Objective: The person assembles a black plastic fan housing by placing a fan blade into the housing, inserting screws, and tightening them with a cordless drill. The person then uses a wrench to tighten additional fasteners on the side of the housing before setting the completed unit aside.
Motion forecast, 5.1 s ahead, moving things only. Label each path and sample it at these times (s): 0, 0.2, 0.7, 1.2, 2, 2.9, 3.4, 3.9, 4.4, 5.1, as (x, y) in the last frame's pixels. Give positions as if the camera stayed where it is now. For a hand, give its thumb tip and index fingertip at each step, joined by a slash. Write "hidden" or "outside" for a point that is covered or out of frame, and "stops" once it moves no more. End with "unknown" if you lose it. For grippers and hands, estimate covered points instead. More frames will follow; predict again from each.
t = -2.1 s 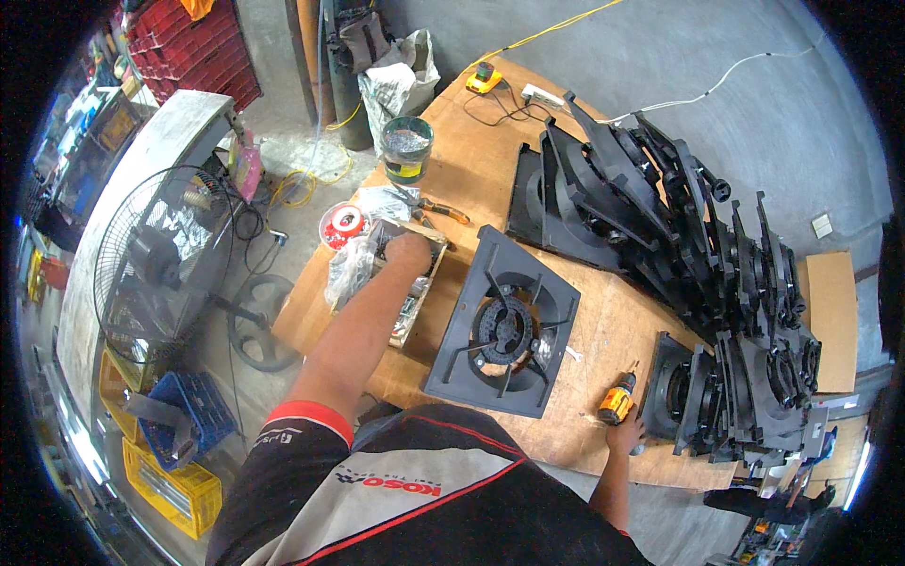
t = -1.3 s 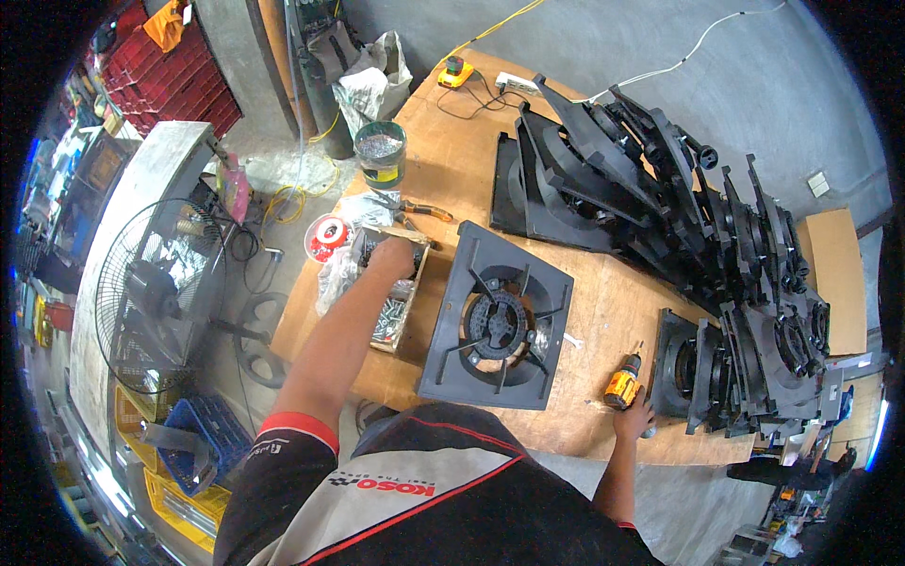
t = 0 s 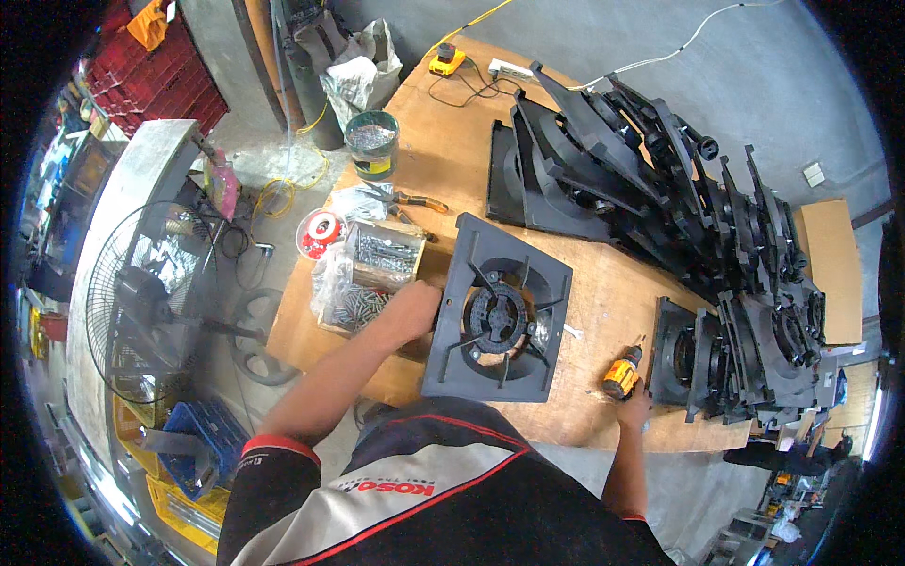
yellow cordless drill: (621, 376) (615, 380) (603, 380) (600, 372) (534, 362) (528, 373) (528, 363) (528, 363) (530, 361) (538, 360)
left hand: (430, 313)/(429, 307) (426, 318)/(423, 310) (567, 363)/(569, 361) (556, 344)/(552, 339) (405, 387)/(406, 384) (446, 333)/(460, 325) (450, 334)/(463, 326) (450, 338)/(461, 330) (448, 346)/(451, 333) (385, 378)/(436, 339)
right hand: (623, 400)/(642, 379) (608, 404)/(632, 385) (597, 403)/(623, 385) (597, 398)/(620, 382) (546, 397)/(544, 379) (535, 403)/(533, 380) (536, 394)/(533, 369) (536, 394)/(532, 367) (540, 395)/(535, 368) (545, 390)/(538, 368)

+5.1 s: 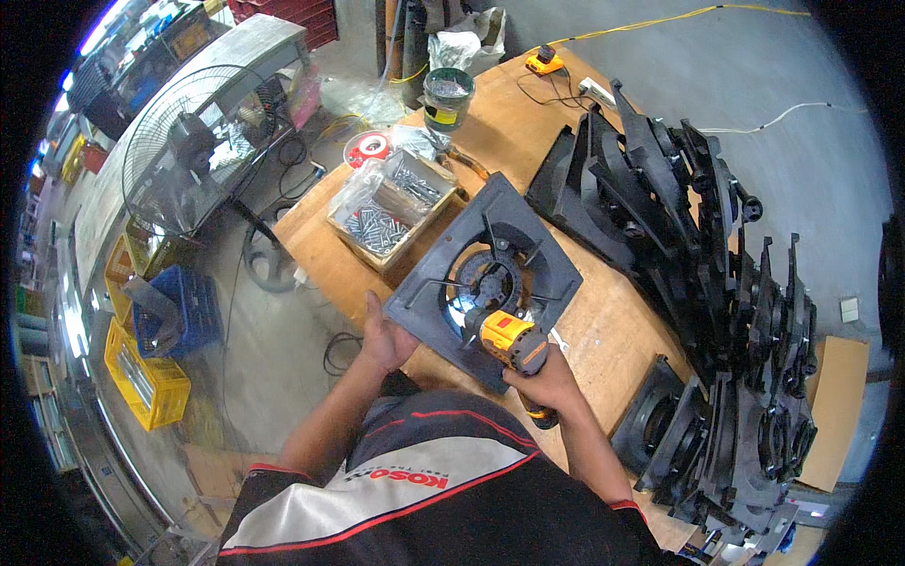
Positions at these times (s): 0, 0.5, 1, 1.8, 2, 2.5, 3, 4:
yellow cordless drill: (512, 341) (499, 350) (514, 337) (502, 338) (497, 341) (505, 333) (618, 413) (561, 349)
left hand: (362, 290)/(426, 282) (422, 268)/(433, 286) (432, 283)/(437, 295) (430, 280)/(436, 293) (429, 277)/(435, 291) (430, 279)/(432, 287) (527, 370)/(532, 362) (469, 219)/(475, 227)
right hand: (506, 372)/(509, 350) (520, 370)/(504, 328) (502, 373)/(511, 341) (503, 372)/(506, 336) (509, 370)/(499, 327) (527, 356)/(503, 317) (589, 431)/(601, 410) (536, 374)/(555, 344)

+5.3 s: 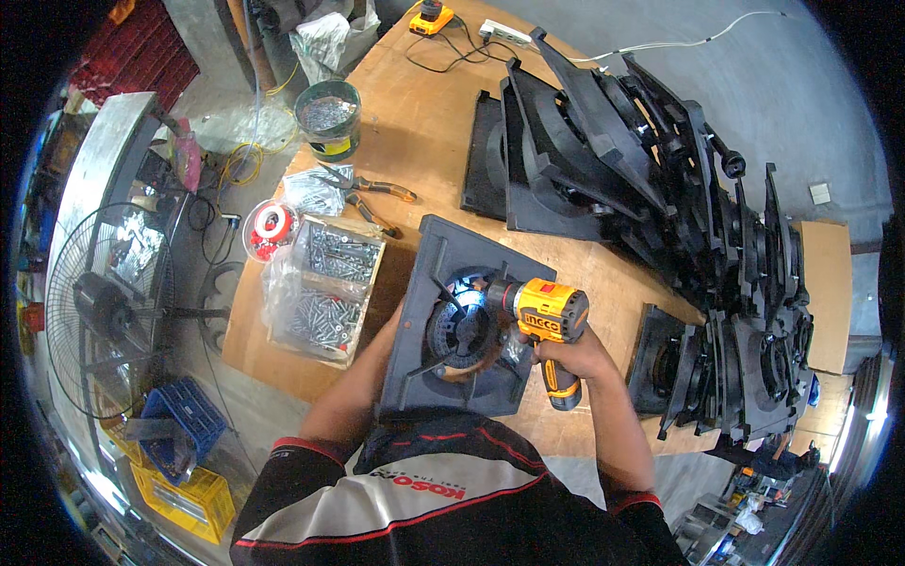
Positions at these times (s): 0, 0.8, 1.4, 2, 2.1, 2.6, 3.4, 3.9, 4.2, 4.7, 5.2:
yellow cordless drill: (549, 311) (560, 308) (557, 307) (557, 307) (558, 307) (559, 304) (561, 302) (562, 303) (562, 302) (558, 304) (568, 310)
left hand: (463, 273)/(492, 285) (465, 267)/(495, 280) (455, 281)/(488, 293) (453, 282)/(489, 295) (452, 281)/(489, 293) (451, 268)/(489, 281) (452, 259)/(492, 273) (452, 253)/(494, 269) (452, 252)/(495, 268) (448, 255)/(492, 271) (433, 250)/(476, 263)
right hand: (538, 352)/(527, 318) (545, 349)/(537, 315) (552, 343)/(547, 299) (551, 348)/(550, 303) (551, 347)/(551, 301) (549, 344)/(549, 301) (551, 343)/(551, 301) (552, 344)/(549, 299) (550, 343)/(550, 299) (549, 343)/(546, 302) (555, 348)/(554, 307)

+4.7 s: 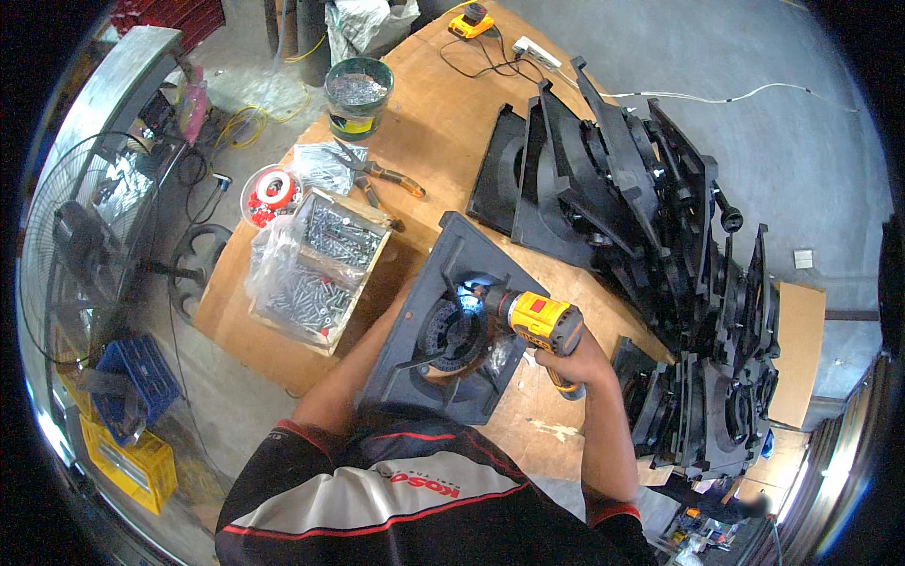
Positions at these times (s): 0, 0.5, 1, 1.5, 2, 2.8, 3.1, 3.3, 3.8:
black square burner housing: (455, 325) (455, 324) (454, 321) (454, 321) (452, 323) (471, 334) (433, 307) (420, 298) (419, 314)
yellow cordless drill: (543, 323) (551, 329) (547, 326) (535, 335) (542, 334) (558, 413) (542, 416) (552, 422) (557, 424)
left hand: (451, 256)/(489, 280) (437, 248)/(475, 269) (426, 234)/(456, 261) (459, 259)/(454, 273) (462, 265)/(454, 275) (424, 340)/(403, 280) (385, 303)/(365, 250) (371, 298)/(347, 255) (370, 336)/(355, 307)
right hand: (534, 358)/(535, 318) (538, 364)/(542, 324) (538, 359)/(542, 316) (542, 354)/(531, 307) (547, 349)/(531, 300) (551, 427)/(575, 402) (546, 430)/(561, 408) (543, 418)/(553, 399) (503, 367)/(501, 360)

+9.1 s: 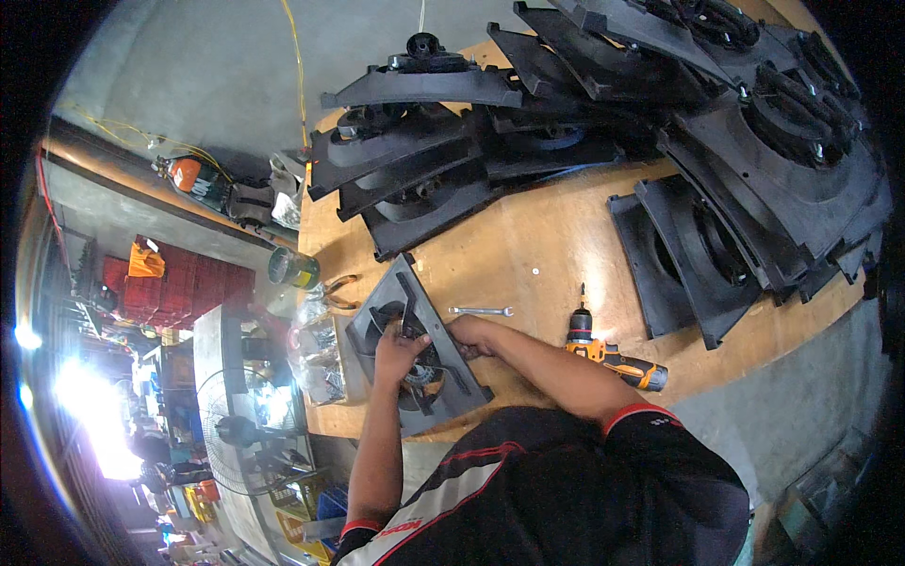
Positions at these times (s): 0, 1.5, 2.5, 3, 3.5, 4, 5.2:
black square burner housing: (414, 348) (384, 387) (397, 401) stops
small silver wrench: (481, 310) (475, 341) (363, 367) (423, 313) (394, 377) (389, 390) (414, 331)
left hand: (423, 338)/(405, 332) (355, 413)/(322, 348) (374, 368)/(362, 336) (377, 370)/(360, 339) (374, 371)/(357, 340) (375, 373)/(359, 343) (381, 372)/(366, 341)
right hand: (436, 335)/(440, 344) (469, 347)/(464, 344) (379, 382)/(380, 365) (420, 297)/(417, 297) (404, 392)/(398, 383) (399, 395)/(388, 380) (410, 339)/(406, 327)

